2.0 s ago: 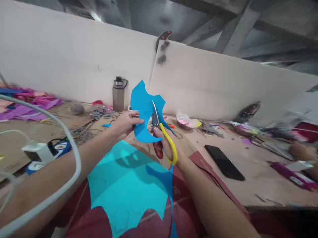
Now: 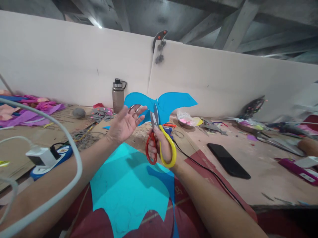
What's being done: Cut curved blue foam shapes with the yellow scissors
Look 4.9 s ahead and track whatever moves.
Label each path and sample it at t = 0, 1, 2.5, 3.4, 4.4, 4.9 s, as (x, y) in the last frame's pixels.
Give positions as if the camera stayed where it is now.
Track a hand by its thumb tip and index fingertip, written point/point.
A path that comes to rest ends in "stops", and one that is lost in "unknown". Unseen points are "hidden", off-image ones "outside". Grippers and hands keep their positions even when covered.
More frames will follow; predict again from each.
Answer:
yellow and red scissors: (158, 134) (152, 131) (147, 122) stops
curved blue foam piece: (157, 107) (150, 104) (145, 102) stops
left hand: (133, 105)/(138, 105) (138, 102)/(136, 109) (134, 98)/(135, 105) stops
right hand: (154, 125)/(149, 133) (144, 129)/(144, 143) (141, 115)/(142, 129) (141, 118)/(141, 128) (141, 118)/(142, 129) (141, 118)/(143, 130)

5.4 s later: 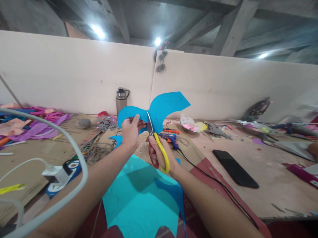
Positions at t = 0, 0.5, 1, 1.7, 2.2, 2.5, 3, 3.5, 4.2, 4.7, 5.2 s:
curved blue foam piece: (152, 116) (151, 115) (151, 115) (150, 116) (150, 119) (154, 121) (155, 121) (156, 121) (156, 122) stops
left hand: (140, 111)/(139, 118) (140, 111)/(138, 118) (140, 111)/(138, 118) (139, 111)/(138, 117) (141, 112)/(139, 118) (144, 115)/(141, 119) (146, 115)/(144, 120) (147, 115)/(144, 121) (147, 115)/(144, 121) (147, 115)/(143, 120) (145, 112)/(141, 120)

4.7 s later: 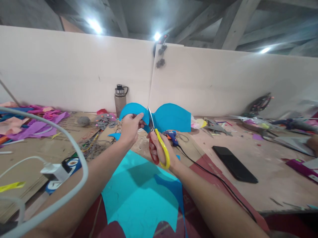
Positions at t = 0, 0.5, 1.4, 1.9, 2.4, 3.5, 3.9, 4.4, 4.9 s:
curved blue foam piece: (155, 119) (154, 120) (155, 122) (153, 123) (152, 124) (145, 123) (145, 123) (144, 123) (143, 122)
left hand: (145, 112)/(142, 117) (143, 108)/(140, 117) (145, 110)/(142, 118) (145, 110)/(141, 117) (144, 110)/(141, 119) (143, 109)/(137, 117) (146, 110)/(139, 118) (145, 110)/(138, 118) (142, 108)/(134, 117)

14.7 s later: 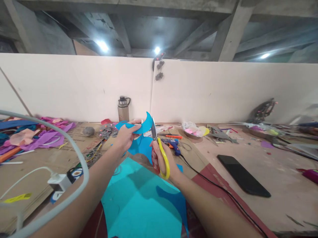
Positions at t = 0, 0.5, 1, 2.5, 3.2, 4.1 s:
yellow and red scissors: (158, 144) (153, 148) (152, 148) (155, 144) stops
curved blue foam piece: (141, 134) (132, 139) (132, 141) (136, 142) stops
left hand: (142, 124)/(141, 121) (131, 130)/(131, 131) (135, 133)/(134, 136) (145, 126)/(136, 130) (146, 128)/(136, 131) (144, 129)/(136, 132)
right hand: (153, 140)/(152, 148) (148, 145)/(146, 153) (147, 146)/(146, 153) (150, 142)/(150, 151) (149, 143)/(150, 151) (148, 145)/(148, 151)

